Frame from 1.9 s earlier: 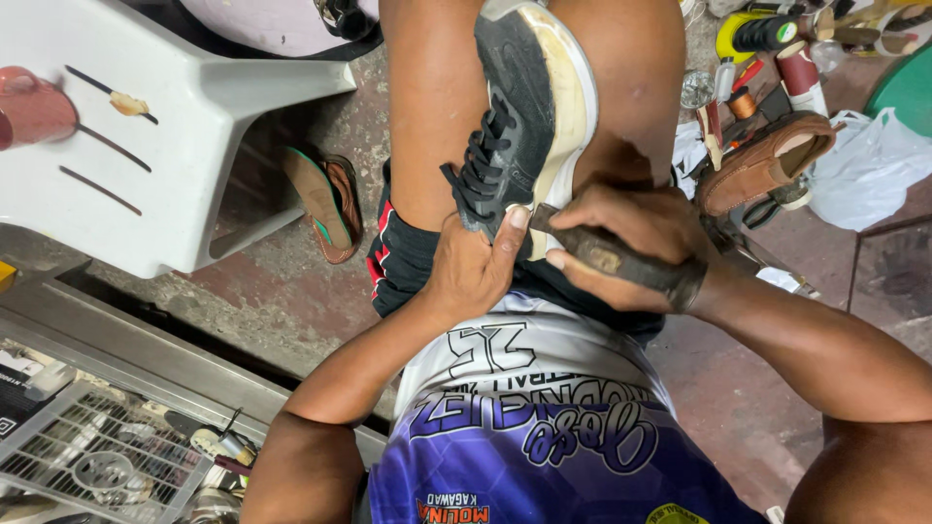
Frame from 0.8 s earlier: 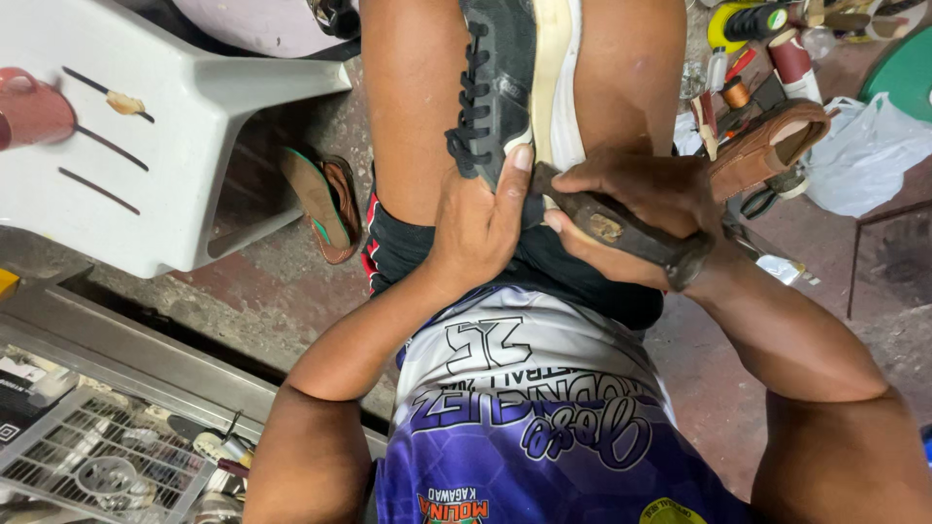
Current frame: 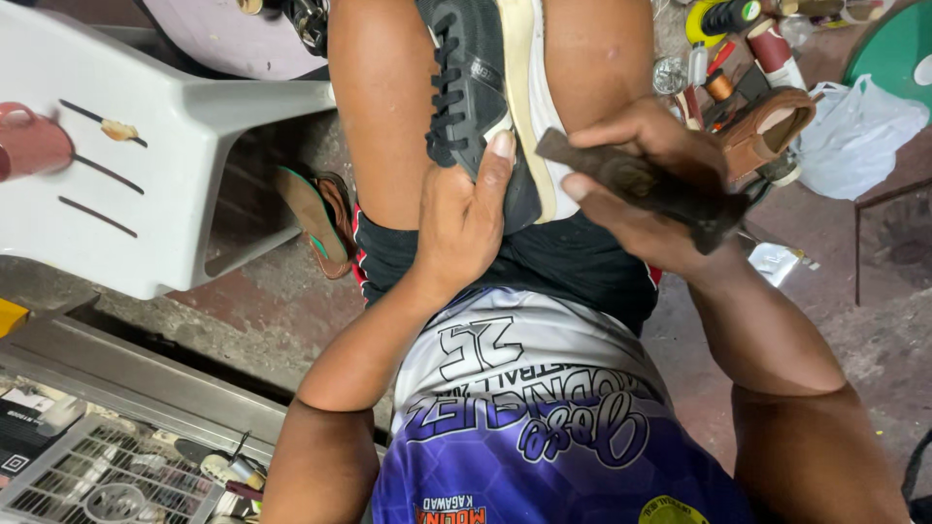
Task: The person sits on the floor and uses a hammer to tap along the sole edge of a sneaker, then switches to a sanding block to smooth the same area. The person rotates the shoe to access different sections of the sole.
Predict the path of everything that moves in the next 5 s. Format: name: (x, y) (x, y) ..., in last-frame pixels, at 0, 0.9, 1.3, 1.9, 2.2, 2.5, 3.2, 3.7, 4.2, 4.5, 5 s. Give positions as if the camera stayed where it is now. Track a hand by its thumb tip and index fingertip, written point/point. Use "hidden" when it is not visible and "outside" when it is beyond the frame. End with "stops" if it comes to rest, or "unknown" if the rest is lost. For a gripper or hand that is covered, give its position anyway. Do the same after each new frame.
black sneaker with white and cream sole: (495, 99) (486, 114) (492, 101) (484, 85) (497, 70) (501, 75) (515, 113) (530, 104) stops
rusty cobbler's hammer: (641, 186) (630, 181) (629, 172) (676, 257) (669, 225) (650, 215) (661, 192) (696, 263) (694, 261) (690, 248) (742, 217)
left hand: (504, 141)/(515, 165) (506, 210)/(525, 187) (527, 206)/(536, 214) (519, 154)/(519, 149) (529, 153)/(525, 145) (545, 167)/(536, 165) (548, 216)/(528, 181) (579, 209)/(572, 170) (578, 222)/(568, 176) stops
right hand: (573, 188)/(591, 156) (548, 216)/(605, 127) (555, 197)/(601, 119) (610, 235)/(630, 195) (604, 213)/(611, 187) (587, 197)/(611, 168) (592, 201)/(666, 139) (641, 269)/(658, 211) (633, 254)/(634, 212) (638, 247)/(629, 209) (680, 228)/(669, 190)

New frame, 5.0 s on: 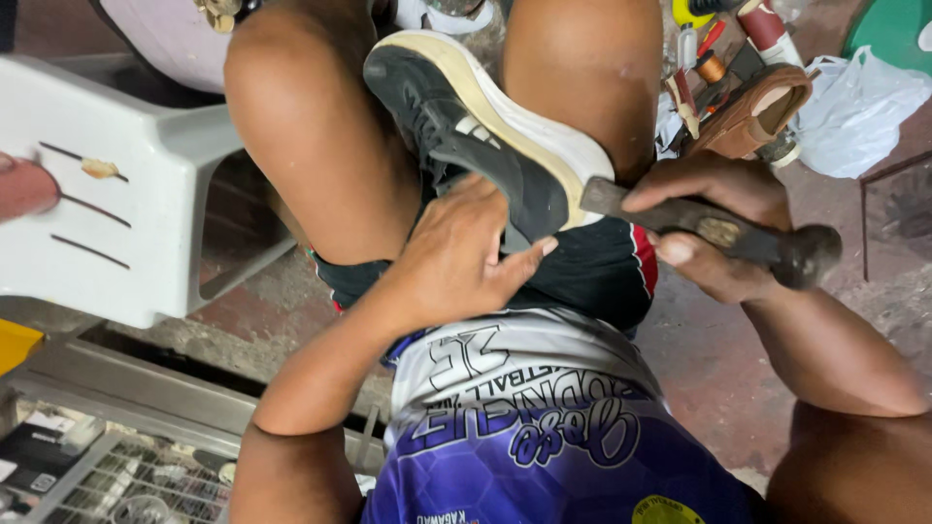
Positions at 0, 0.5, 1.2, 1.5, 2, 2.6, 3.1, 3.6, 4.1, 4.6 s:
black sneaker with white and cream sole: (488, 134) (490, 128) (501, 146) (519, 190) (520, 184) (536, 201) (528, 192) (537, 190) (506, 191) (507, 191)
rusty cobbler's hammer: (714, 230) (660, 287) (713, 258) (678, 308) (682, 281) (703, 316) (648, 310) (687, 268) (619, 293) (645, 266)
left hand: (546, 244)/(529, 201) (550, 232)/(518, 202) (558, 237)/(541, 186) (546, 219)/(550, 192) (555, 229)/(552, 206) (547, 216)/(556, 202) (553, 214)/(557, 192) (530, 197)/(545, 192) (499, 206)/(505, 195) (516, 214)/(524, 207)
right hand: (652, 245)/(641, 204) (604, 266)/(608, 239) (636, 267)/(643, 219) (615, 298)/(627, 254) (617, 271)/(618, 239) (628, 305)/(639, 256) (592, 276)/(604, 252) (616, 280)/(634, 221) (565, 281)/(580, 242) (575, 263)/(568, 224)

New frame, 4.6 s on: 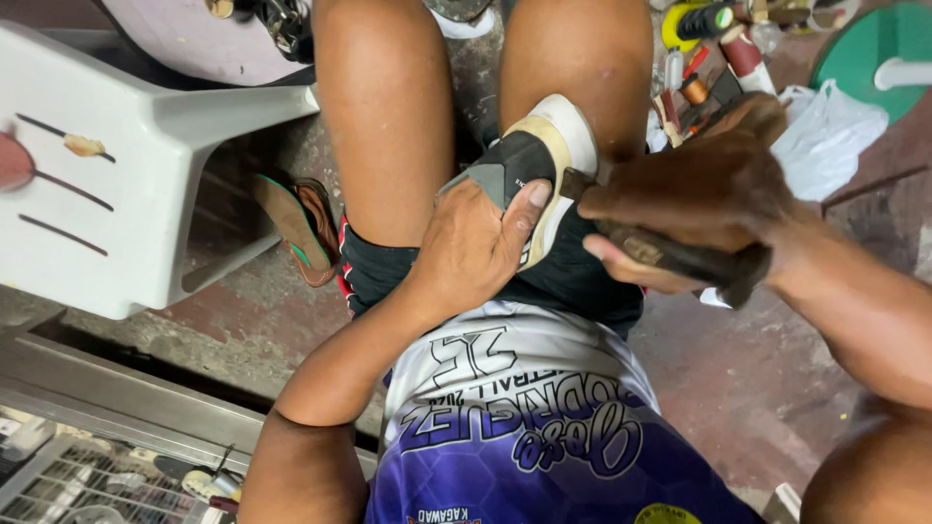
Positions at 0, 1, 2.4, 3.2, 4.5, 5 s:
black sneaker with white and cream sole: (532, 167) (486, 163) (531, 155) (544, 156) (492, 132) (498, 133)
rusty cobbler's hammer: (658, 252) (595, 232) (663, 153) (657, 123) (613, 214) (634, 178)
left hand: (541, 189)/(544, 186) (475, 134)/(493, 144) (547, 213)/(561, 199) (571, 211)/(543, 230) (494, 128)/(481, 171) (492, 128)/(479, 174)
right hand: (588, 247)/(584, 208) (536, 221)/(543, 187) (581, 183)/(635, 111) (585, 148)/(629, 86) (561, 197)/(548, 175) (570, 179)/(575, 147)

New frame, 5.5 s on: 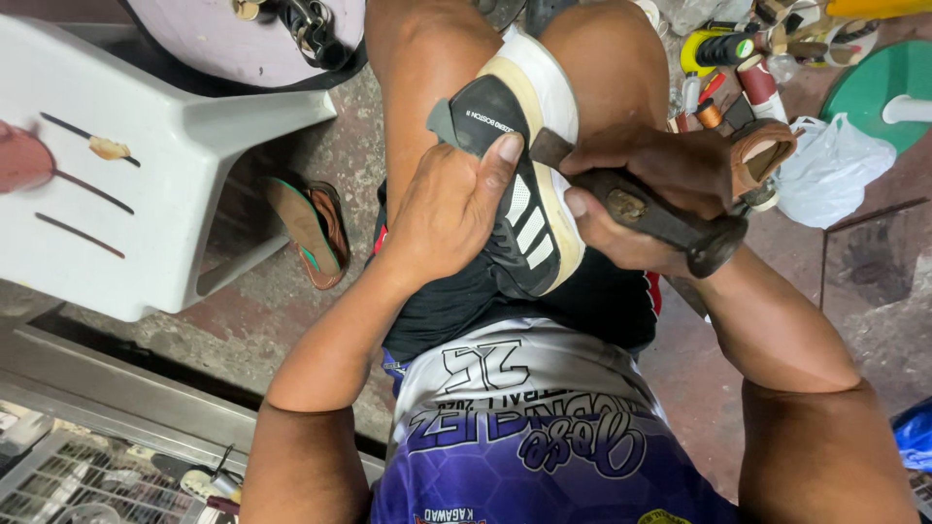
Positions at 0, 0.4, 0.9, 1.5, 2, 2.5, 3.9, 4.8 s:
rusty cobbler's hammer: (635, 207) (652, 219) (613, 265) (642, 282) (631, 240) (695, 209) (673, 150) (648, 313)
left hand: (510, 139)/(517, 146) (534, 201)/(498, 206) (519, 189)/(485, 200) (544, 186)/(518, 190) (542, 171)/(505, 191) (522, 164)/(472, 219) (521, 164)/(527, 198) (542, 226)/(551, 209)
right hand: (562, 184)/(576, 156) (583, 218)/(591, 187) (568, 250)/(563, 222) (590, 275)/(598, 246) (569, 222)/(580, 205) (603, 231)/(675, 155) (619, 166)/(659, 106) (595, 296)/(605, 268)

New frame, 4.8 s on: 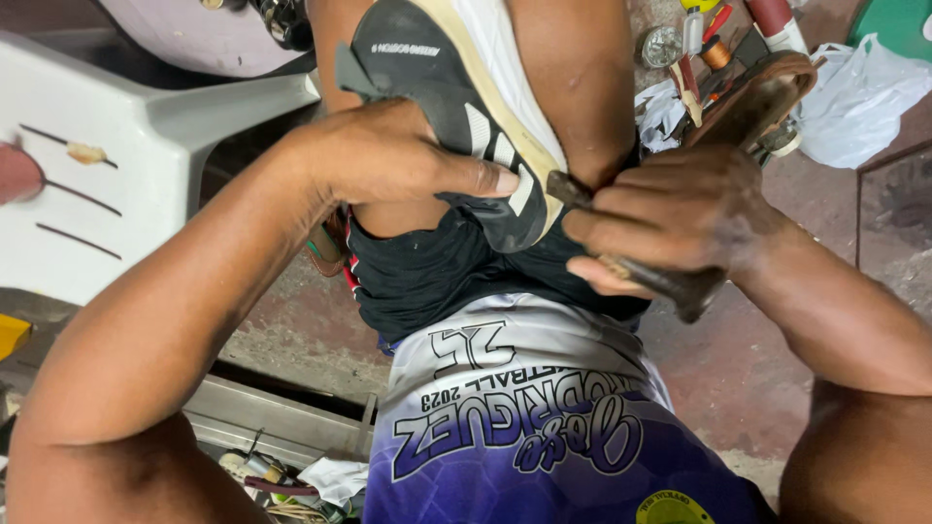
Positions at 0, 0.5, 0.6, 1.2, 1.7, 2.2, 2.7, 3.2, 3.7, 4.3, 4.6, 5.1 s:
black sneaker with white and cream sole: (469, 114) (459, 117) (454, 109) (463, 104) (452, 117) (454, 102) (457, 111) (459, 120) (483, 97) (478, 93) (470, 96) (461, 93)
rusty cobbler's hammer: (635, 268) (636, 226) (641, 215) (685, 136) (666, 109) (631, 102) (673, 100) (707, 105) (740, 192) (694, 228) (713, 196) (701, 182)
left hand: (500, 189)/(515, 169) (486, 196)/(495, 169) (487, 192)/(497, 162) (492, 177)/(509, 140) (516, 206)/(528, 173) (514, 186)/(538, 151) (469, 170)/(500, 117) (464, 168)/(494, 113) (513, 150)/(534, 112) (525, 198)/(539, 168) (509, 187)/(514, 163) (497, 182)/(507, 141)
right hand: (576, 257)/(582, 225) (577, 210)/(574, 190) (584, 203)/(578, 182) (586, 161)/(641, 90) (571, 157)/(630, 49) (573, 126)/(619, 52) (595, 138)/(641, 50) (649, 132)/(670, 61) (729, 214)/(671, 168) (632, 234)/(614, 205) (687, 193)/(642, 167) (682, 170)/(630, 159)

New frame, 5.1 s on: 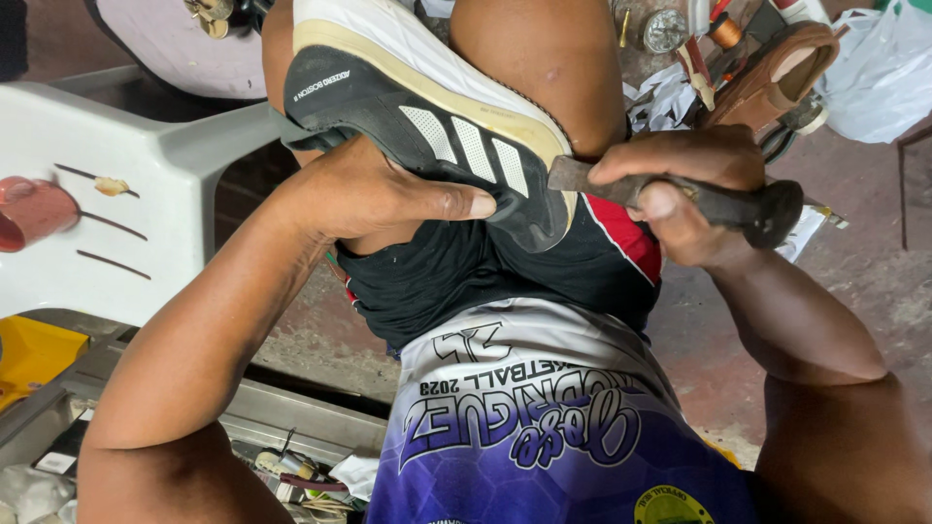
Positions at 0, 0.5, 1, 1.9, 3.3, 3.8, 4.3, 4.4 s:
black sneaker with white and cream sole: (434, 124) (452, 127) (439, 127) (441, 133) (459, 149) (453, 143) (444, 162) (448, 160)
rusty cobbler's hammer: (681, 195) (712, 193) (694, 159) (691, 164) (722, 206) (637, 107) (686, 149) (690, 151)
left hand: (475, 208)/(485, 164) (490, 210)/(495, 186) (485, 218)/(503, 183) (483, 231)/(499, 185) (469, 203)/(493, 143) (465, 198)/(483, 132) (440, 223)/(458, 143) (439, 225)/(460, 143)
right hand: (657, 187)/(612, 172) (666, 211)/(635, 177) (663, 164)/(620, 151) (652, 186)/(613, 163) (680, 200)/(658, 180) (579, 124)/(585, 100) (600, 191)/(650, 115) (599, 191)/(648, 113)

